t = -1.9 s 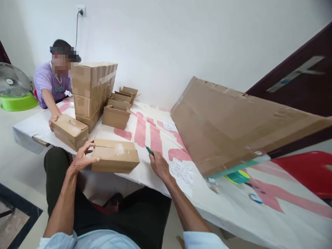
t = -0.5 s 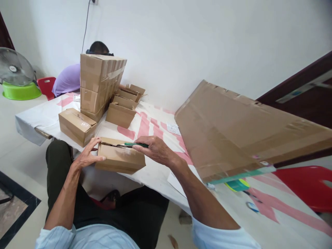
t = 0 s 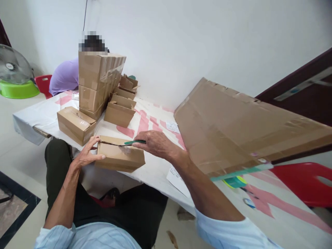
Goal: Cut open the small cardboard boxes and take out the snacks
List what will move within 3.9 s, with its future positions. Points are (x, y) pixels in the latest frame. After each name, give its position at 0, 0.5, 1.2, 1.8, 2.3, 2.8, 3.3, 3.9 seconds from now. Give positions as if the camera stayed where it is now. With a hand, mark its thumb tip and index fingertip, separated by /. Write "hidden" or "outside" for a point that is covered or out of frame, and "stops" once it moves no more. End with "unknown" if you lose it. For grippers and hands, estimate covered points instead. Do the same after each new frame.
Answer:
small cardboard box: (120, 154) (121, 153) (123, 150) (121, 149) (123, 151) (123, 151) stops
green utility knife: (134, 142) (140, 144) (146, 160) (150, 162) (155, 165) stops
left hand: (104, 157)/(103, 140) (106, 154)/(104, 140) (108, 153)/(105, 131) stops
right hand: (132, 143)/(135, 145) (137, 144)/(145, 146) (149, 150)/(146, 150) (133, 150)/(133, 147) (129, 172)/(127, 168) (134, 150)/(132, 151) (138, 156)/(136, 154) (134, 152)/(132, 146)

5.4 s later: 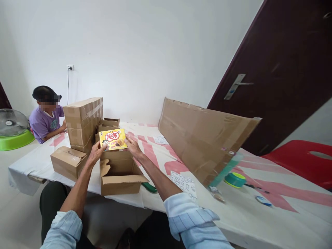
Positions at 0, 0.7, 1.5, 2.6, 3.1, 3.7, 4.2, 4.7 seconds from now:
yellow snack box: (113, 140) (112, 140) (116, 125) (122, 148) (115, 157) (113, 149) (111, 149) (113, 141)
left hand: (109, 144)/(107, 142) (109, 144)/(107, 142) (109, 130)/(106, 123) (108, 152)/(105, 153) (111, 162)/(111, 162) (112, 158)/(110, 161) (115, 150)/(114, 156) (119, 143)/(116, 146)
right hand: (123, 139)/(121, 135) (122, 140)/(120, 138) (129, 126)/(126, 120) (127, 154)/(128, 149) (124, 159)/(122, 156) (119, 152)/(120, 150) (133, 155)/(131, 154) (149, 175)/(147, 177)

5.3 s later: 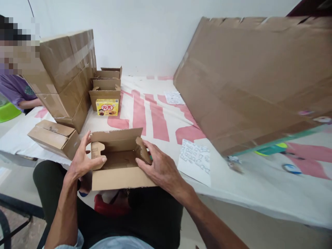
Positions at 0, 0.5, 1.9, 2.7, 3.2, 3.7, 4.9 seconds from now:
small cardboard box: (119, 160) (118, 172) (119, 183) (132, 169) (117, 142) (103, 118) (102, 109)
green utility knife: (153, 159) (153, 159) (153, 159) (153, 159) (153, 159) (153, 159) (144, 152)
left hand: (102, 157)/(89, 131) (101, 179)/(84, 145) (102, 154)/(101, 155) (84, 162)/(84, 146) (109, 186)/(111, 171) (109, 167)/(109, 160) (113, 124)/(107, 116)
right hand: (138, 157)/(140, 140) (148, 169)/(145, 157) (145, 175)/(146, 164) (159, 173)/(156, 167) unknown

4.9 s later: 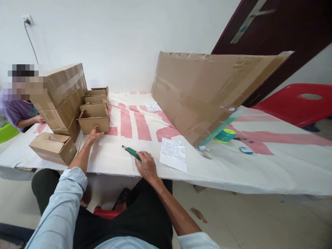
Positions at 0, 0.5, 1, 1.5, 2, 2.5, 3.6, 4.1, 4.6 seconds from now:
small cardboard box: (53, 148) (53, 148) (55, 148) (94, 152) (105, 155) (109, 159) (112, 158) (105, 158) (99, 156)
green utility knife: (133, 153) (134, 154) (133, 153) (134, 153) (136, 155) (141, 160) (144, 163) (139, 154) (139, 154)
left hand: (105, 132)/(100, 126) (108, 141)/(105, 127) (61, 158)/(71, 136) (106, 161)/(109, 139) (89, 161)/(83, 135) (96, 172)/(86, 146) (109, 177)/(93, 147) (106, 174)/(89, 147) (108, 168)/(94, 147)
right hand: (137, 158)/(135, 154) (138, 159)/(136, 155) (137, 159)/(136, 154) (138, 159)/(136, 154) (138, 159)/(136, 155) (139, 161)/(138, 156) (140, 162)/(139, 159) (139, 155)/(138, 153) (94, 161)/(94, 157)

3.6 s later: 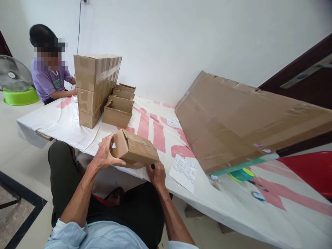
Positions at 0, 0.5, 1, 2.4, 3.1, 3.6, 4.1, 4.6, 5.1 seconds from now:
small cardboard box: (134, 149) (128, 147) (124, 143) (131, 143) (131, 141) (133, 142) stops
green utility knife: (153, 166) (152, 157) stops
left hand: (126, 165)/(116, 133) (124, 161)/(114, 132) (127, 156)/(121, 134) (125, 155)/(115, 130) (121, 144)/(109, 121) (123, 145)/(109, 121) stops
right hand: (149, 164)/(148, 161) (155, 157)/(152, 155) (118, 145)/(119, 143) (194, 158)/(190, 160) (202, 180)/(194, 179) (195, 183)/(188, 182) (191, 173)/(186, 173) (189, 172)/(186, 173) (184, 173)/(182, 174)

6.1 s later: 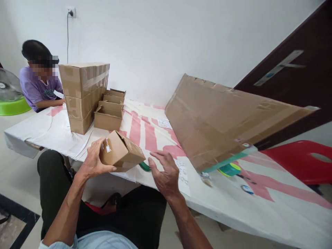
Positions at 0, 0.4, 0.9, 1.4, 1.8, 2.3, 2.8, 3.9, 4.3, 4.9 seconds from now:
small cardboard box: (122, 152) (114, 153) (112, 158) (115, 157) (115, 157) (112, 157) (113, 158) (113, 157) (108, 155) (108, 152)
green utility knife: (145, 166) (145, 166) (145, 166) (145, 166) (145, 166) (141, 163) (125, 146) (122, 143) (145, 144) hidden
left hand: (115, 169)/(107, 138) (108, 167)/(103, 140) (102, 166)/(95, 146) (103, 166)/(96, 148) (100, 164)/(95, 150) (99, 161)/(93, 149) (99, 164)/(96, 149) (101, 167)/(98, 149) (93, 166)/(90, 141) (93, 163)/(90, 137)
right hand: (150, 159)/(148, 155) (127, 156)/(124, 149) (125, 165)/(120, 163) (137, 156)/(136, 159) (142, 157)/(139, 156) (142, 164)/(142, 164) (126, 146)/(128, 149) (120, 143)/(127, 145) (147, 146)/(146, 148) (125, 152)/(124, 146)

